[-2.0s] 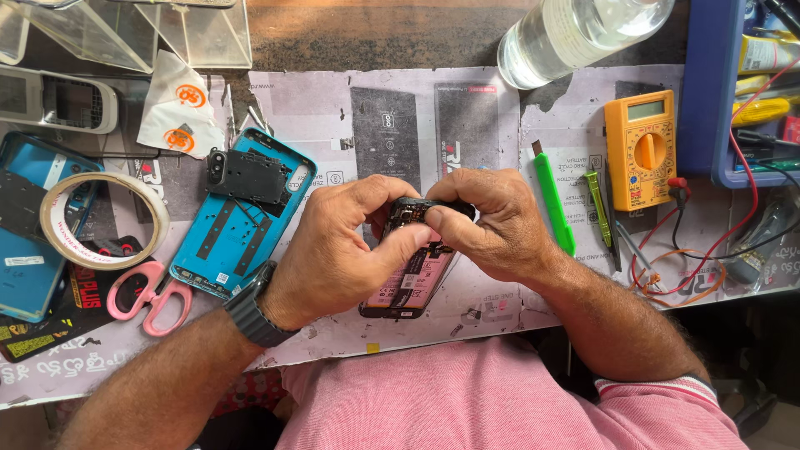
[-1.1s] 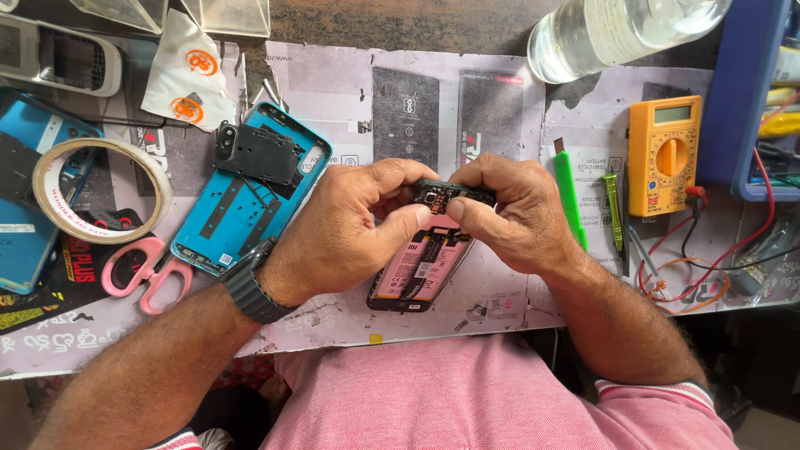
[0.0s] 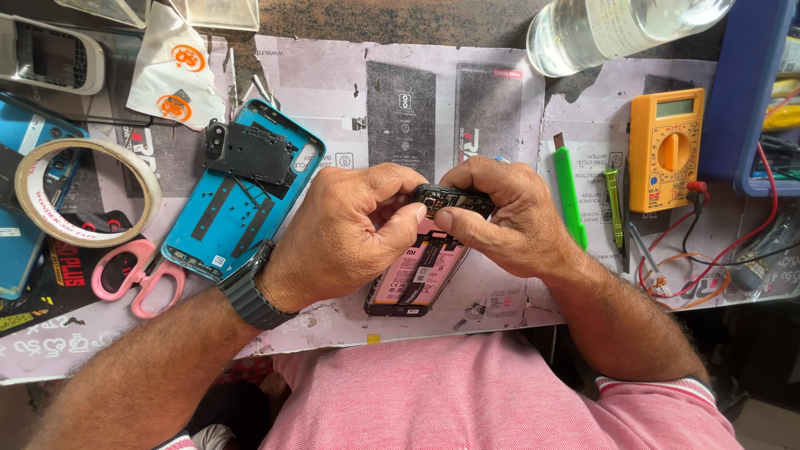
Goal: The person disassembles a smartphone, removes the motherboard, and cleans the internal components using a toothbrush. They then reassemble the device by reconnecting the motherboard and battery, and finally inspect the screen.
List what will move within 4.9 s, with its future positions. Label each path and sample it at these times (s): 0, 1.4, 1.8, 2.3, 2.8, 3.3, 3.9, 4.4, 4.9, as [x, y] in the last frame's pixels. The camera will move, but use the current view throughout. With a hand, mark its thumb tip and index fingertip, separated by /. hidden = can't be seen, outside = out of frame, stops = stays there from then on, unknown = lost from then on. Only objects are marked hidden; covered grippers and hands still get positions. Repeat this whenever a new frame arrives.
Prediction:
left hand: [419, 207]/[428, 203] [428, 219]/[432, 203] [397, 205]/[434, 204] [410, 219]/[430, 200] [417, 219]/[428, 201] [419, 221]/[428, 207] [423, 222]/[428, 212] [419, 220]/[426, 212] [414, 220]/[428, 196]
right hand: [442, 219]/[446, 202] [440, 211]/[442, 206] [442, 206]/[442, 206] [439, 207]/[440, 203] [435, 219]/[438, 200] [433, 223]/[437, 209] [439, 221]/[437, 212] [439, 208]/[435, 207] [461, 223]/[449, 180]

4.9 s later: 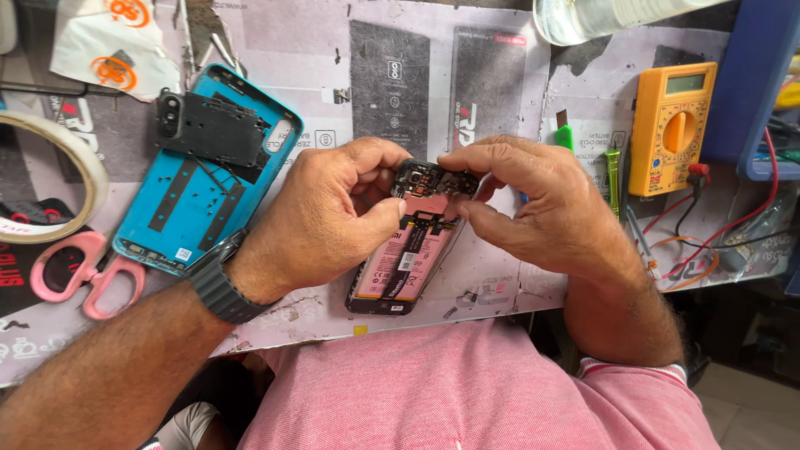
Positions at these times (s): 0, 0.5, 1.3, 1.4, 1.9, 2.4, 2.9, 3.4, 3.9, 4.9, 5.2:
opened smartphone with pink battery: [410, 244] [407, 233] [415, 233] [418, 237] [404, 246] [405, 245] [413, 238] [415, 252] [414, 265] [411, 237] [403, 242]
phone motherboard: [432, 194] [426, 186] [435, 187] [441, 189] [431, 196] [433, 199] [436, 190] [438, 201] [442, 213] [436, 191] [431, 195]
green utility knife: [566, 145] [566, 145] [566, 145] [566, 145] [566, 145] [566, 145] [566, 145] [566, 145] [566, 145] [625, 171] [585, 203]
left hand: [403, 204]/[420, 177] [399, 193]/[414, 158] [393, 204]/[423, 154] [394, 208]/[425, 153] [385, 208]/[420, 173] [398, 203]/[415, 177] [396, 203]/[430, 161] [399, 209]/[432, 154] [400, 219]/[415, 166] [399, 204]/[417, 151] [396, 210]/[413, 159]
right hand: [456, 208]/[445, 159] [451, 217]/[450, 159] [457, 217]/[459, 157] [455, 217]/[457, 156] [439, 203]/[424, 161] [475, 201]/[478, 151] [466, 212]/[476, 158] [453, 211]/[442, 166] [453, 223]/[434, 180] [599, 188]/[615, 175] [591, 237]/[581, 183]

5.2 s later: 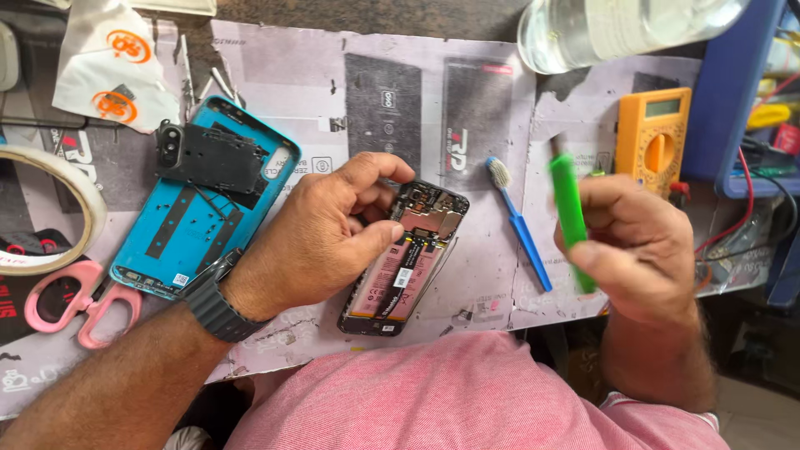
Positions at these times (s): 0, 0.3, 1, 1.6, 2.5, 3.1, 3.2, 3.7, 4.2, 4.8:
phone motherboard: [429, 214] [423, 215] [429, 220] [439, 225] [441, 224] [436, 215] [436, 215] [431, 223] [449, 213] [465, 204]
green utility knife: [571, 219] [551, 193] [548, 188] [579, 211] [559, 180] [531, 142] stops
left hand: [396, 228]/[411, 180] [399, 228]/[416, 184] [400, 227]/[415, 202] [399, 233]/[421, 200] [409, 236]/[430, 197] [403, 226]/[423, 190] [404, 223]/[425, 187] [387, 228]/[422, 183] [376, 231]/[406, 158] [380, 231]/[404, 156]
right hand: [580, 249]/[568, 199] [560, 221]/[564, 179] [557, 229]/[568, 196] [546, 222]/[555, 198] [556, 206]/[542, 188] [549, 191]/[535, 173] [493, 238]/[507, 198] [451, 236]/[468, 219] [477, 232]/[497, 194] [483, 220]/[507, 176]

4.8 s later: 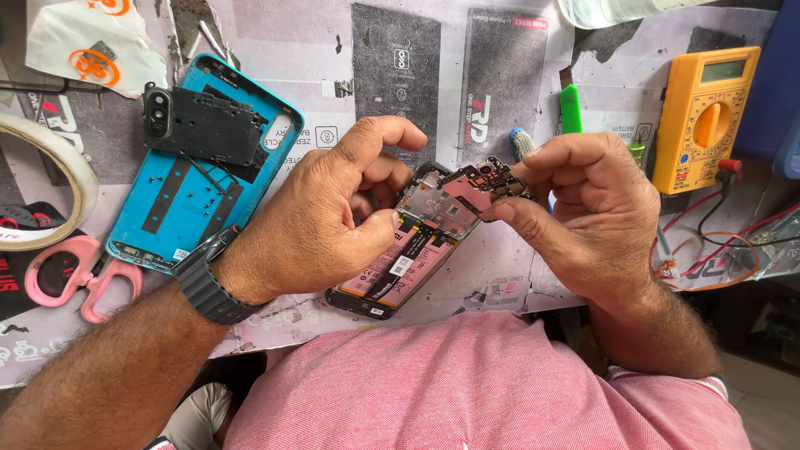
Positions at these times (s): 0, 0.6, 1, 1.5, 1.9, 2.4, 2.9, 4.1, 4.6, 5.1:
opened smartphone with pink battery: [405, 243] [408, 240] [402, 250] [405, 248] [409, 237] [407, 234] [407, 235] [409, 233] [410, 236] [424, 234]
phone motherboard: [485, 189] [493, 196] [471, 248] [512, 241] [482, 204] [456, 196] [449, 197] [447, 195] [483, 189] [537, 157]
left hand: [387, 217]/[418, 133] [384, 213]/[415, 135] [383, 216]/[410, 136] [393, 226]/[414, 142] [403, 228]/[420, 135] [399, 224]/[420, 126] [398, 227]/[416, 125] [406, 231]/[419, 121] stops
right hand: [504, 208]/[536, 159] [498, 215]/[523, 175] [500, 274]/[494, 262] [532, 241]/[557, 248] [505, 221]/[545, 170] [476, 220]/[503, 180] [472, 219]/[499, 174] [471, 217]/[498, 177] [512, 208]/[551, 173] [582, 174]/[579, 129]

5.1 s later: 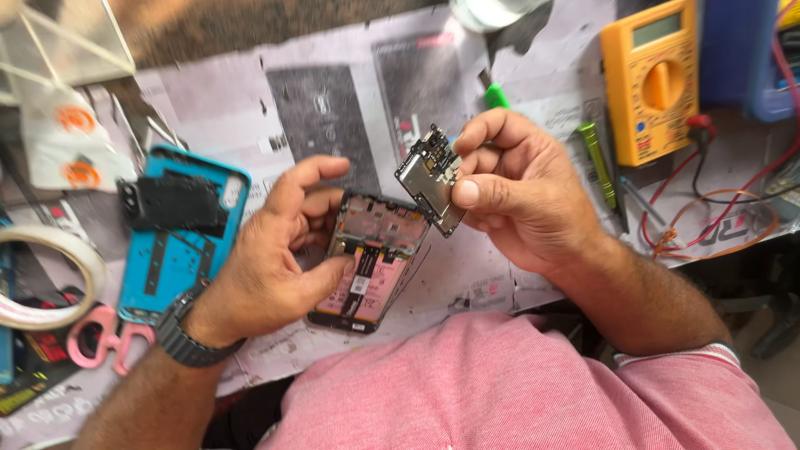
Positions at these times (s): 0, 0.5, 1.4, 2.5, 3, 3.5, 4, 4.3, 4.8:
opened smartphone with pink battery: [368, 261] [372, 271] [358, 265] [354, 269] [352, 268] [348, 266] [339, 269] stops
phone motherboard: [434, 179] [438, 165] [396, 206] [393, 208] [380, 216] [375, 223] [372, 225] [402, 198] [405, 194]
left hand: [350, 266]/[344, 165] [352, 270]/[344, 169] [350, 268]/[336, 168] [350, 270]/[339, 170] [350, 264]/[336, 169] [347, 266]/[333, 169] [338, 265]/[328, 170] [326, 257]/[323, 167] [312, 251]/[321, 169]
right hand: [472, 186]/[468, 146] [476, 176]/[481, 139] [429, 215]/[445, 173] [424, 216]/[426, 167] [408, 230]/[421, 182] [396, 235]/[410, 191] [400, 236]/[412, 192] [422, 208]/[448, 175] [424, 206]/[452, 169]

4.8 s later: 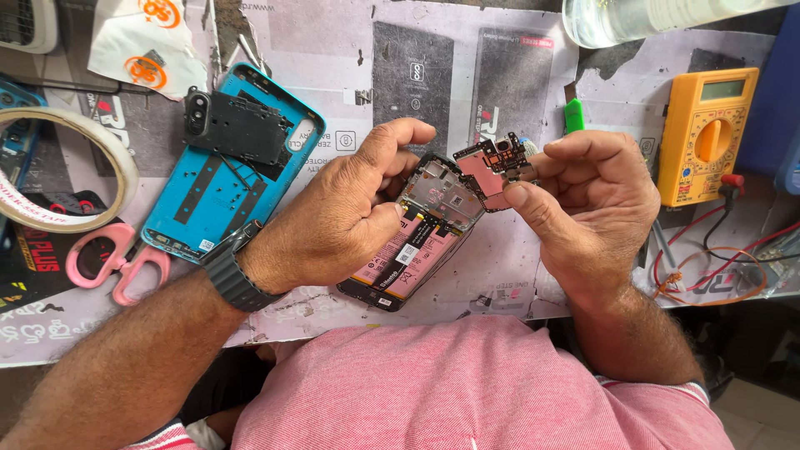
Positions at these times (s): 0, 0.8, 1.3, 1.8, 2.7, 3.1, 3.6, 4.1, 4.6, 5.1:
phone motherboard: [496, 171] [448, 197] [453, 194] [450, 201] [449, 204] [449, 203] [445, 200] [453, 200] stops
left hand: [389, 207]/[428, 122] [393, 209]/[424, 124] [397, 214]/[426, 126] [396, 212]/[425, 125] [398, 211]/[426, 128] [400, 208]/[423, 128] [416, 205]/[427, 128] [418, 203]/[430, 126] [419, 204]/[434, 132] [425, 208]/[436, 149]
right hand: [515, 187]/[555, 157] [474, 214]/[512, 159] [478, 210]/[518, 161] [475, 211]/[510, 164] [464, 217]/[478, 191] [463, 216]/[478, 185] [460, 216]/[477, 183] [489, 232]/[486, 171] [489, 227]/[478, 181] [486, 228]/[474, 181]

